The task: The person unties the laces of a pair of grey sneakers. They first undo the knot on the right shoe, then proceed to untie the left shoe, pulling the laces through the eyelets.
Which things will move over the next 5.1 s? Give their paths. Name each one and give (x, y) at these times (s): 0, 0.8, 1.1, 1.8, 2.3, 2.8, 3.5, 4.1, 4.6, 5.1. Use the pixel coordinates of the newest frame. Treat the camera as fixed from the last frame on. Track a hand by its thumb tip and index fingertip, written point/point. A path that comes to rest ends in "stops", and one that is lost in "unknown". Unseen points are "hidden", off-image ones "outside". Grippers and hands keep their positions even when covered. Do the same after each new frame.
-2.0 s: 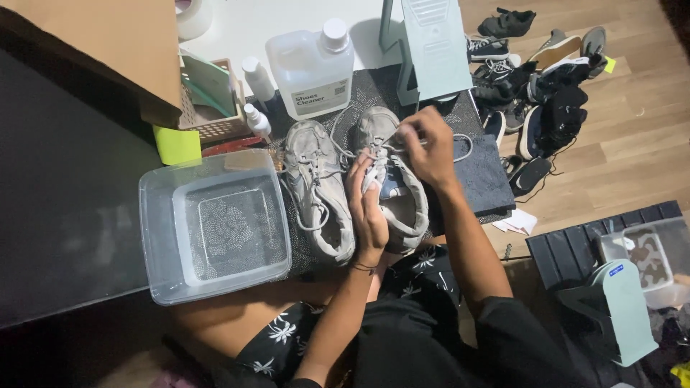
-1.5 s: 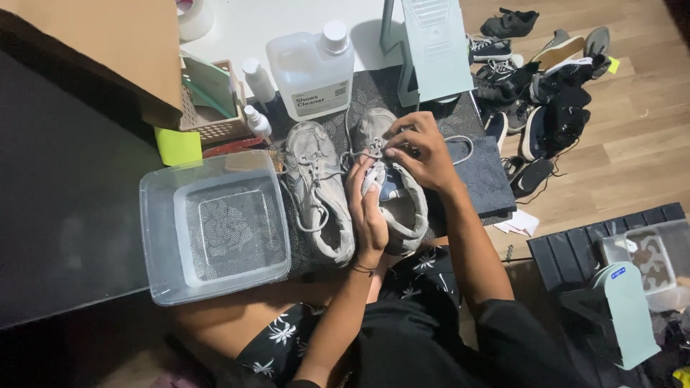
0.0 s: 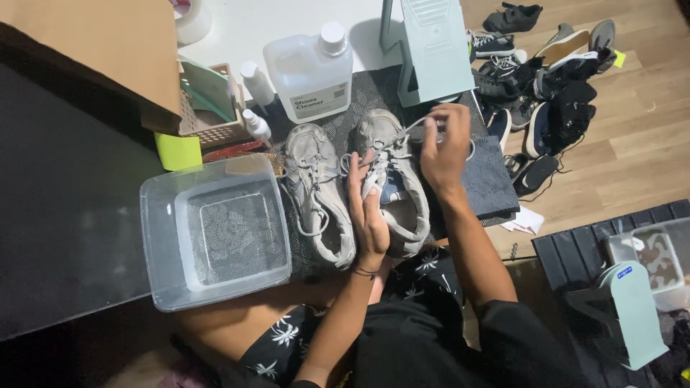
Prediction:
grey shoelace: (413, 126) (419, 121) (426, 135) (387, 152) (379, 139) (381, 146) (381, 141) (376, 117) (385, 111) (399, 137)
left hand: (374, 187)/(359, 151) (375, 187)/(361, 152) (374, 187)/(361, 153) (375, 188)/(367, 153) (373, 189)/(369, 157) stops
right hand: (431, 118)/(427, 118) (428, 119)/(427, 119) (456, 114)/(459, 99) (389, 154)/(392, 149) (382, 132)/(380, 123) (390, 125)/(391, 121) (394, 149)/(394, 142) (396, 104)/(396, 97) (384, 126)/(391, 126) (399, 140)/(405, 139)

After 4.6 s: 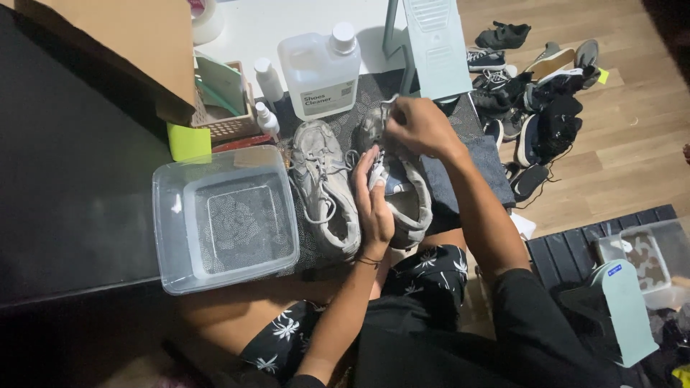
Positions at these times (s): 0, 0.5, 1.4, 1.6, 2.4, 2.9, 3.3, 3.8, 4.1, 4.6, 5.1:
grey shoelace: (388, 108) (401, 133) (382, 136) (373, 140) (365, 136) (371, 129) (373, 135) stops
right hand: (387, 122)/(393, 122) (401, 135)/(407, 135) (393, 83)/(395, 55) (395, 131)/(402, 130) (387, 137)/(401, 132) (397, 104)/(397, 102) (398, 130)/(395, 125) (386, 137)/(385, 129) (386, 129)/(386, 126) stops

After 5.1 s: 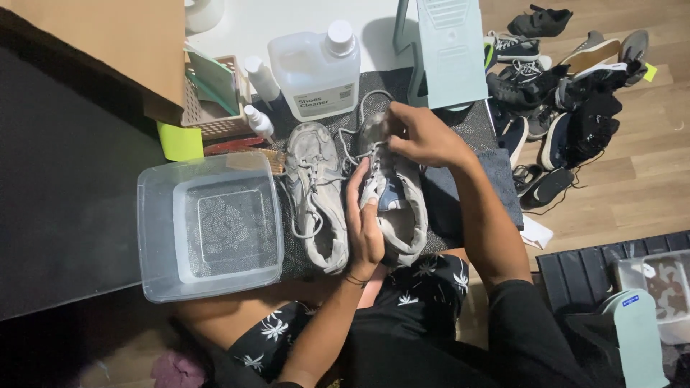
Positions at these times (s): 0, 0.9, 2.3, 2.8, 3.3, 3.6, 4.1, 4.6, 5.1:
grey shoelace: (373, 143) (369, 141) (373, 129) (375, 128) (405, 107) (400, 121) (396, 137) (389, 141) (381, 127)
right hand: (388, 142)/(388, 132) (384, 139)/(384, 135) (387, 132)/(384, 122) (387, 138)/(376, 133) (423, 82)/(419, 81) (402, 125)/(406, 133) (404, 144)/(400, 135) (398, 151)/(397, 148) (390, 142)/(393, 141)

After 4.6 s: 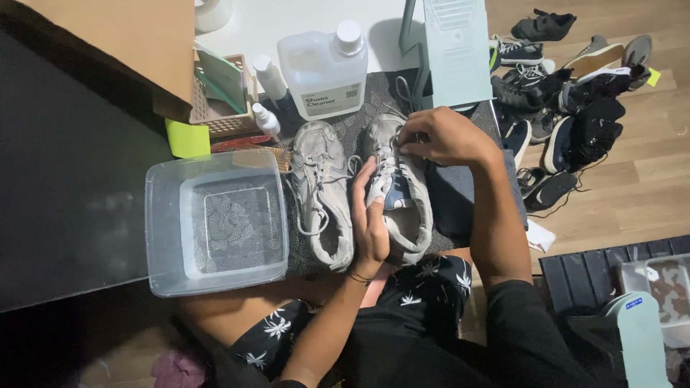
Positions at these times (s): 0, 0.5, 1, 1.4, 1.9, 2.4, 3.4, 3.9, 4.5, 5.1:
grey shoelace: (396, 140) (388, 126) (385, 131) (381, 124) (386, 124) (386, 124) (403, 121) (413, 114) (403, 117) (395, 109)
right hand: (405, 150)/(404, 147) (397, 141)/(400, 140) (396, 135)/(398, 136) (395, 131)/(386, 122) (394, 126)/(387, 105) (401, 120)/(397, 120) (401, 146)/(406, 139) (434, 81)/(436, 82) (423, 87)/(416, 87) (403, 129)/(402, 127)

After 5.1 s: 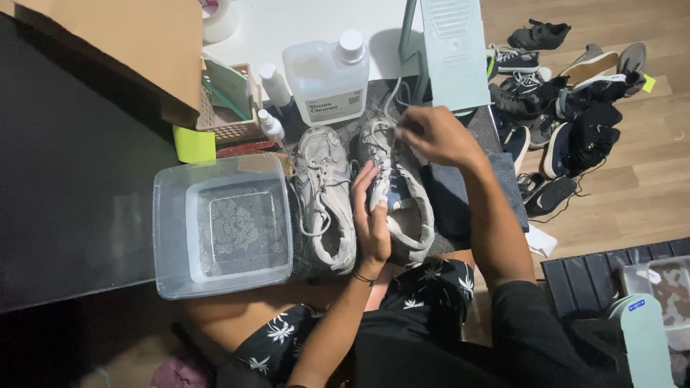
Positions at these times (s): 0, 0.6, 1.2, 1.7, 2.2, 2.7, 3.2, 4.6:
grey sneaker: (398, 189) (399, 190) (396, 190) (399, 191) (397, 192) (399, 194) (398, 196) (380, 209)
grey shoelace: (394, 113) (398, 134) (421, 128) (429, 139) (416, 135) (460, 146) (408, 149) (444, 153)
left hand: (385, 202)/(381, 168) (386, 203)/(382, 169) (383, 202)/(379, 168) (385, 203)/(380, 167) (385, 203)/(381, 169) (386, 210)/(382, 171) (386, 206)/(382, 170) (418, 261)/(409, 228)
right hand: (401, 132)/(401, 131) (403, 143)/(401, 140) (463, 111)/(457, 116) (448, 123)/(444, 121) (412, 143)/(414, 144) (581, 91)/(566, 109) (406, 157)/(407, 149) (426, 117)/(417, 108)

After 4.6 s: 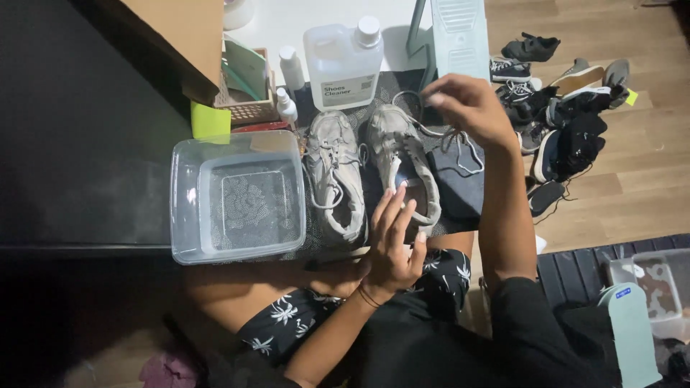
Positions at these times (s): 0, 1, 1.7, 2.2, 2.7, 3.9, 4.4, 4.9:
grey shoelace: (447, 135) (469, 197) (379, 212) (361, 205) (433, 206) (381, 87) (386, 92) (386, 92)
left hand: (424, 231)/(417, 199) (491, 203)/(507, 190) (367, 169)/(424, 173) (320, 166)/(345, 171) (429, 187)/(434, 187) (359, 279)/(364, 264) (361, 277)/(362, 260) (359, 269)/(361, 255)
right hand: (432, 100)/(424, 93) (443, 239)/(456, 195) (393, 210)/(401, 198) (455, 229)/(425, 179) (458, 192)/(421, 194) (383, 71)/(390, 66) (406, 181)/(425, 148) (443, 173)/(435, 147)

